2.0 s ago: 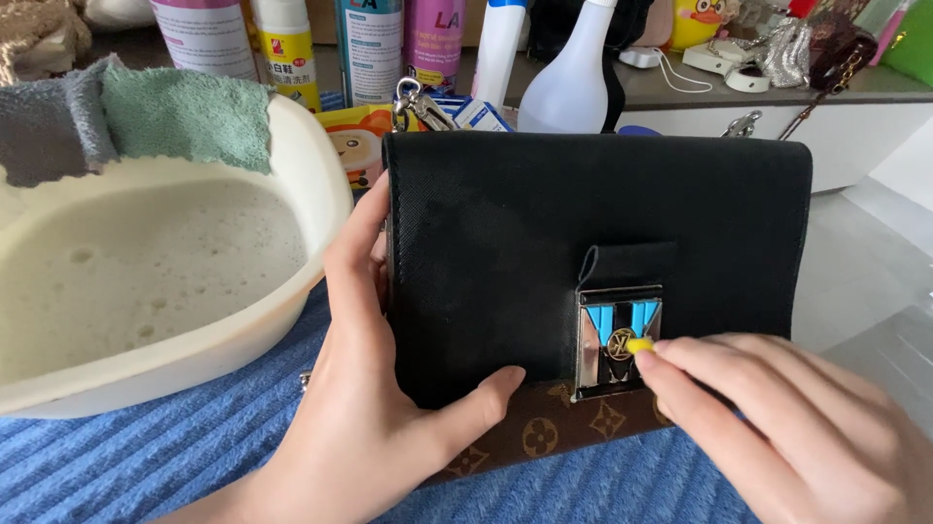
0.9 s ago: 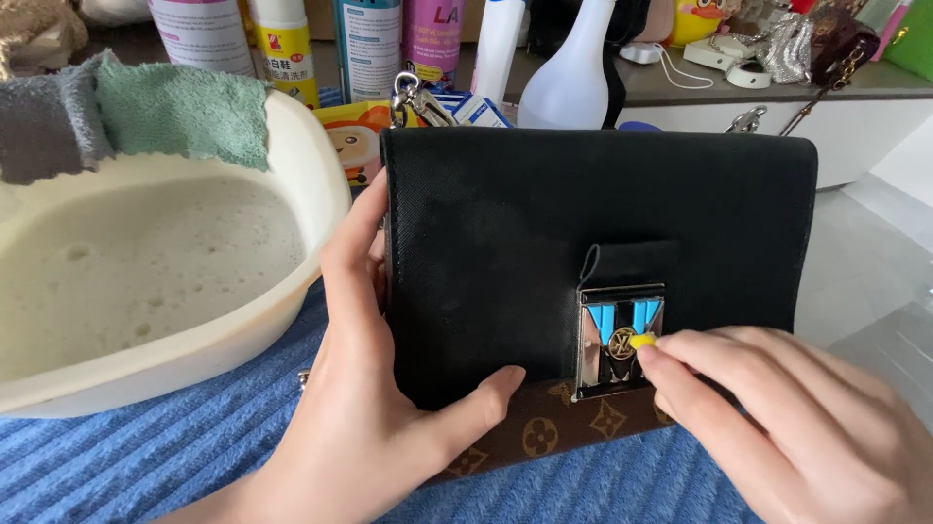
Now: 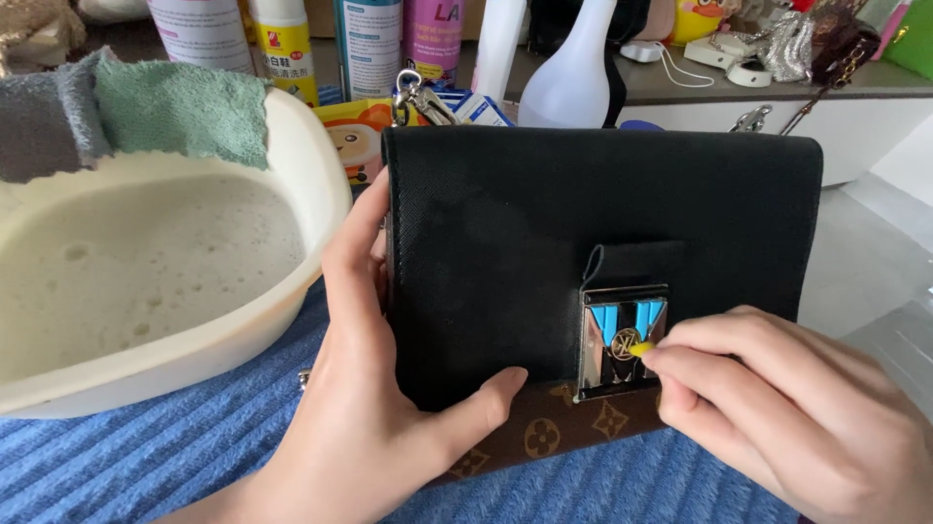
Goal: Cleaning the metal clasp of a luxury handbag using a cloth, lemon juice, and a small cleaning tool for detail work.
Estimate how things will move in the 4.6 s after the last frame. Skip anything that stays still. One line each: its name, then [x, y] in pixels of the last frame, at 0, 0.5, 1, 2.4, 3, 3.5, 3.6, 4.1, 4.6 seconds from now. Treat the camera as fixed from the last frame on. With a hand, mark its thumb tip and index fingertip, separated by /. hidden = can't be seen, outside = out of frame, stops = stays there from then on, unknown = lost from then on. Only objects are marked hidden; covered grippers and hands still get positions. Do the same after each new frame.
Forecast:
small yellow cleaning piece: [640, 349] [633, 353] [634, 353] [614, 347] [640, 347] [627, 346] [623, 344] stops
right hand: [664, 372]/[676, 372] [657, 370]/[654, 372] [656, 368]/[649, 361] [627, 351]/[628, 354] [645, 355]/[637, 329] [642, 360]/[637, 338] [639, 363]/[638, 345] [636, 375]/[638, 370] [643, 350]/[631, 359]

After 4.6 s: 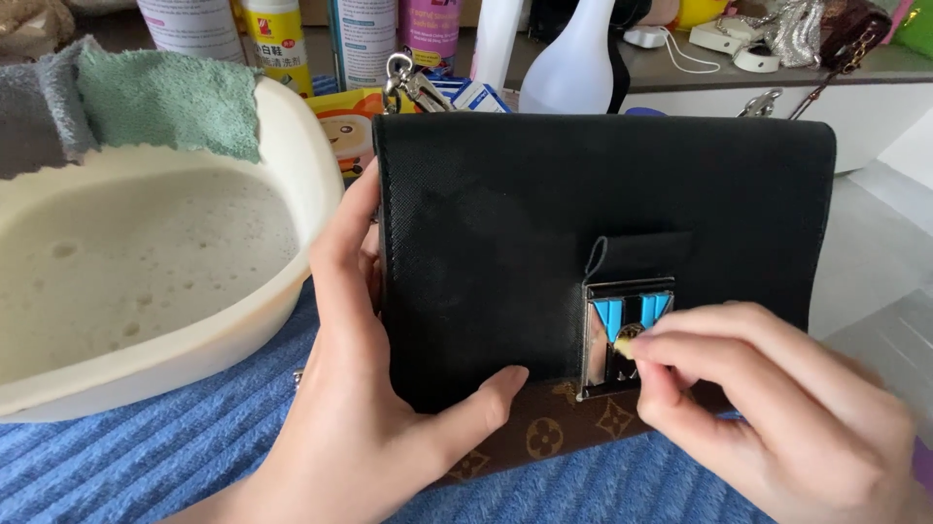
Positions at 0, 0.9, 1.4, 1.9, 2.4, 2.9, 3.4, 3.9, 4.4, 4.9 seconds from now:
small yellow cleaning piece: [624, 346] [635, 361] [641, 357] [667, 343] [648, 344] [644, 345] [660, 330] [634, 333] [647, 303] [635, 309]
right hand: [648, 347]/[636, 356] [656, 368]/[663, 374] [657, 370]/[667, 371] [687, 385]/[667, 342] [674, 360]/[668, 352] [673, 355]/[674, 359] [685, 348]/[670, 334] [658, 333]/[656, 343] [672, 296]/[667, 318] [669, 301]/[672, 340]

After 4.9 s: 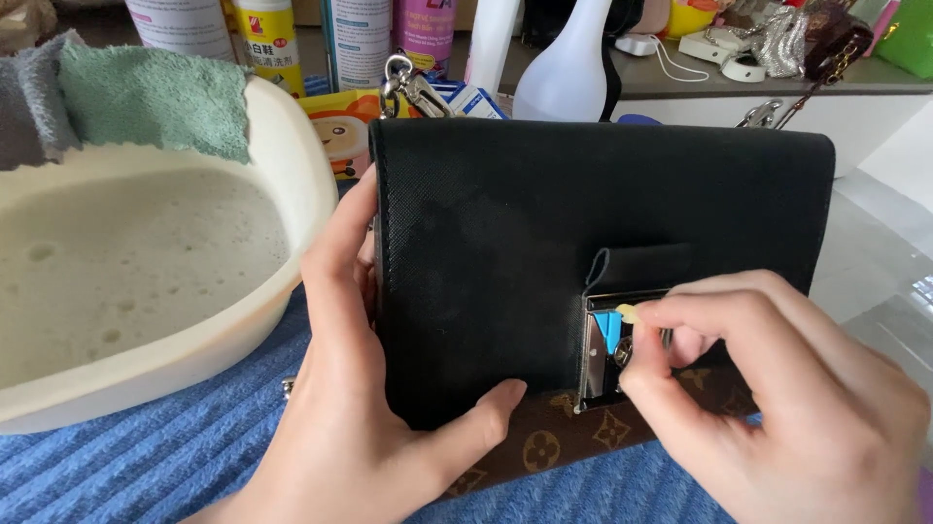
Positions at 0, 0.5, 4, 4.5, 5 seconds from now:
small yellow cleaning piece: [628, 313] [632, 316] hidden hidden [635, 343]
right hand: [662, 306]/[664, 344] [652, 345]/[656, 360] unknown

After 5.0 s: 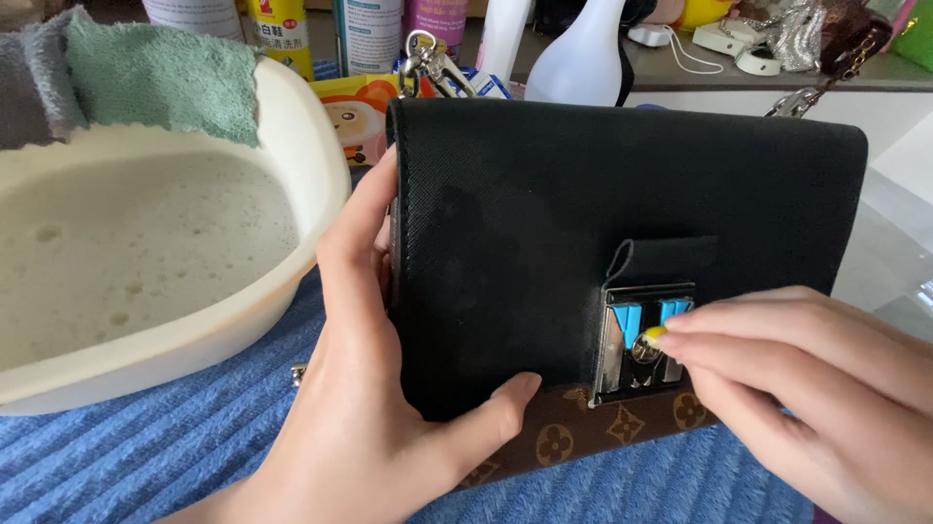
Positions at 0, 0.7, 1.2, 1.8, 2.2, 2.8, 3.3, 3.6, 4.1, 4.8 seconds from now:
small yellow cleaning piece: [655, 336] [631, 352] [624, 397] [618, 366] [622, 384] [620, 397] [625, 375] [632, 347] stops
right hand: [695, 394]/[651, 337] [657, 387]/[633, 366] [639, 407]/[630, 385] [636, 379]/[636, 369] [636, 398]/[643, 392] [638, 407]/[638, 400] [658, 397]/[641, 375] [656, 364]/[652, 341] [663, 378]/[641, 343] [670, 474]/[639, 363]

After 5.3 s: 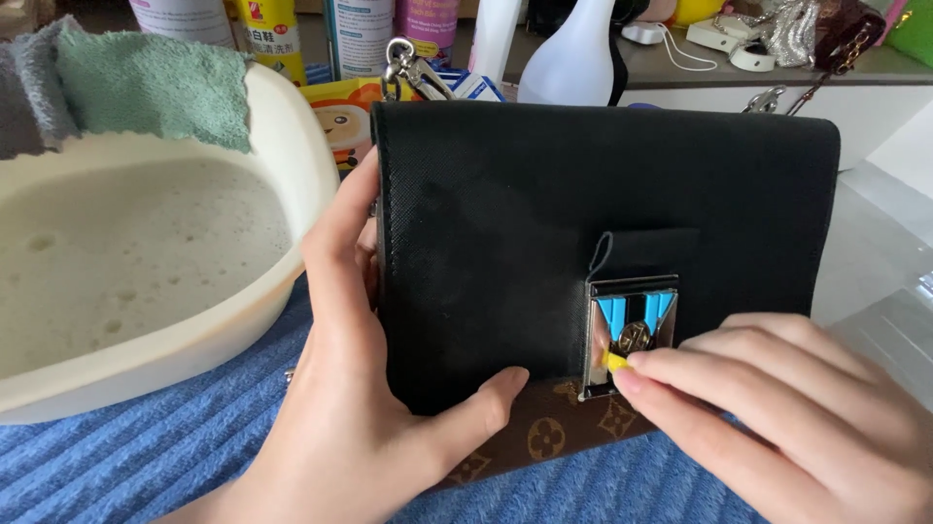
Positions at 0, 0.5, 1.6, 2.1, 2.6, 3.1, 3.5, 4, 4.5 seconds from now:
small yellow cleaning piece: [615, 361] [615, 390] [635, 373] [643, 383] [628, 369] [637, 381] [648, 382] [639, 378] [649, 362]
right hand: [655, 491]/[627, 378] outside/[618, 400] outside/[649, 389] [707, 497]/[652, 388] [662, 415]/[642, 384] [669, 422]/[649, 394] [676, 409]/[668, 388] [666, 413]/[650, 389] [681, 409]/[659, 371]

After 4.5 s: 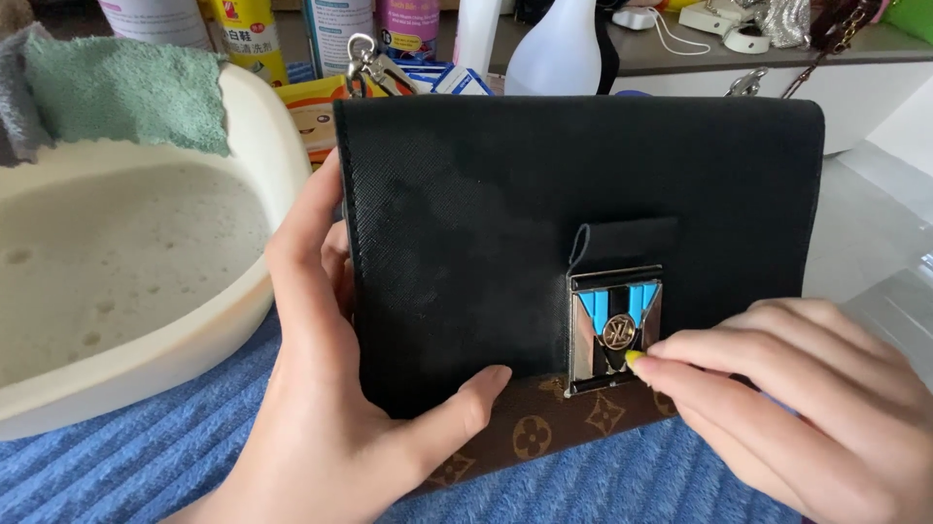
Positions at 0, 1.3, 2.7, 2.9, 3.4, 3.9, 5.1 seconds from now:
small yellow cleaning piece: [634, 358] [639, 327] [650, 303] [648, 295] [644, 348] [645, 344] [647, 330]
right hand: [668, 405]/[644, 367] [695, 367]/[652, 336] [682, 333]/[664, 312] [689, 323]/[663, 303] outside/[667, 362] [698, 480]/[666, 357] outside/[670, 337]

